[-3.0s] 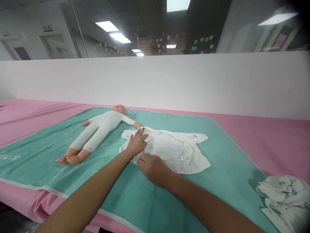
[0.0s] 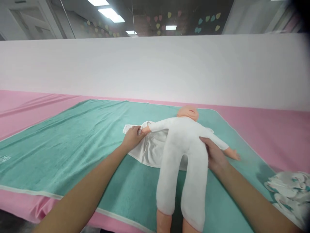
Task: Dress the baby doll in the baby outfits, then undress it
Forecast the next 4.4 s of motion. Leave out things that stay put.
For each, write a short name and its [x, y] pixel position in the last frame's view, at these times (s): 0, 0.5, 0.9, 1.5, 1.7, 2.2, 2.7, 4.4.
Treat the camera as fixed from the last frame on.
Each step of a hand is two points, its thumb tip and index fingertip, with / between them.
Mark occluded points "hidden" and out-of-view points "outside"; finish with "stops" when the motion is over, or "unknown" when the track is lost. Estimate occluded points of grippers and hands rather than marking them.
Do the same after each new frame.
baby doll with white cloth body: [186, 141] [188, 138] [159, 146] [158, 143] [158, 144] [158, 143] [158, 144] [158, 146]
white patterned baby shirt: [170, 143] [158, 145] [151, 133] [144, 139] [145, 144] [144, 139] [150, 139] [166, 141]
right hand: [198, 137]/[195, 134] [203, 136]/[201, 134] [177, 141]/[176, 136] [174, 137]/[171, 136] [174, 137]/[171, 137] [174, 137]/[172, 137] [174, 136]/[171, 139] [213, 126]/[212, 131]

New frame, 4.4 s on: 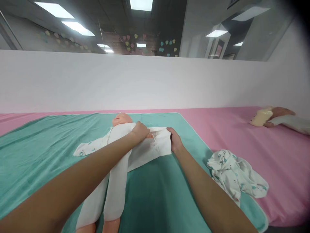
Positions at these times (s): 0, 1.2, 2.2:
baby doll with white cloth body: [118, 155] [113, 167] [113, 167]
white patterned baby shirt: [143, 149] [129, 144] [123, 145]
left hand: [146, 137]/[146, 135] [127, 136]/[131, 131] [112, 157]/[114, 141]
right hand: [166, 128]/[167, 132] [132, 170]/[120, 159] [138, 149]/[139, 137]

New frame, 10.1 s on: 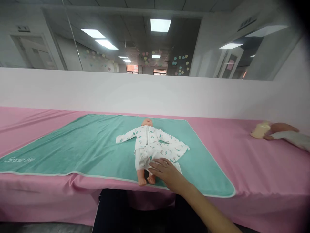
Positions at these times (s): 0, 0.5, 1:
white patterned baby pants: [164, 155] [164, 148] [145, 178]
right hand: [161, 175]/[149, 171] [164, 132]/[166, 140] [154, 163]/[156, 172]

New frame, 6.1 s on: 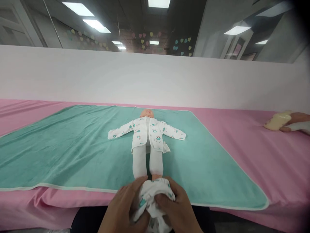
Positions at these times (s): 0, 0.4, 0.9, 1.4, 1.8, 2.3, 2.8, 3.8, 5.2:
white patterned baby pants: [154, 201] [154, 208] [160, 202] [152, 193] [143, 172] [150, 167] [148, 171] [154, 171] [151, 167]
right hand: [151, 195]/[151, 193] [159, 194]/[161, 190] [166, 180]/[164, 183] [169, 170]/[166, 166] [176, 164]/[170, 160] [173, 148]/[167, 145] [153, 147]/[149, 149] [157, 161]/[145, 163] [157, 170]/[146, 165]

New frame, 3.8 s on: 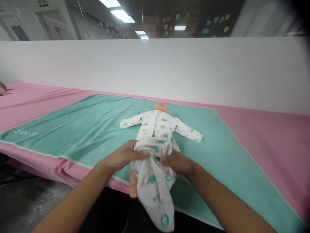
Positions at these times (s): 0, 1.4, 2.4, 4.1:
white patterned baby pants: [154, 172] [152, 166] [148, 165] [136, 170]
left hand: [149, 157]/[154, 157] [147, 169]/[156, 150] [148, 180]/[146, 151] unknown
right hand: [159, 161]/[147, 160] [157, 171]/[147, 161] [146, 178]/[143, 168] [140, 183]/[137, 156]

